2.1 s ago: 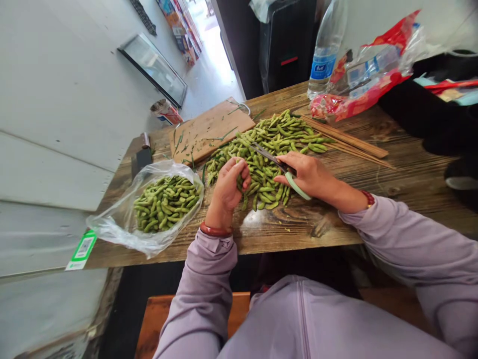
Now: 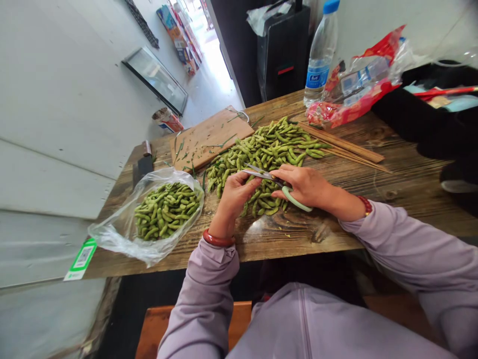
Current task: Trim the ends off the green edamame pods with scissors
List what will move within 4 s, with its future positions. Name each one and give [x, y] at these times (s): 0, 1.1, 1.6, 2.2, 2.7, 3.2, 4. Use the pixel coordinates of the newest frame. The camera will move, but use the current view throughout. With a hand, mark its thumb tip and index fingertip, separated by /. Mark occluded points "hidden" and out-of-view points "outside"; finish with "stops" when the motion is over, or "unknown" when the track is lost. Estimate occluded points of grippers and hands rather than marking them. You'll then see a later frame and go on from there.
scissors with pale green handles: [277, 182] [277, 181] [277, 177] [277, 178] [277, 177] [278, 179] [283, 167]
small handful of green edamame pods: [247, 179] [248, 180] [244, 172] [258, 181] [255, 178] [251, 175] hidden
left hand: [265, 179]/[263, 178] [265, 180]/[264, 178] [253, 173]/[246, 172] [267, 178]/[262, 179] [266, 175]/[262, 180] [262, 175]/[260, 179] [223, 170]/[214, 172]
right hand: [274, 193]/[269, 179] [274, 193]/[270, 179] [274, 192]/[269, 172] [272, 194]/[267, 172] [271, 193]/[269, 175] [274, 191]/[272, 177] [277, 177]/[277, 164]

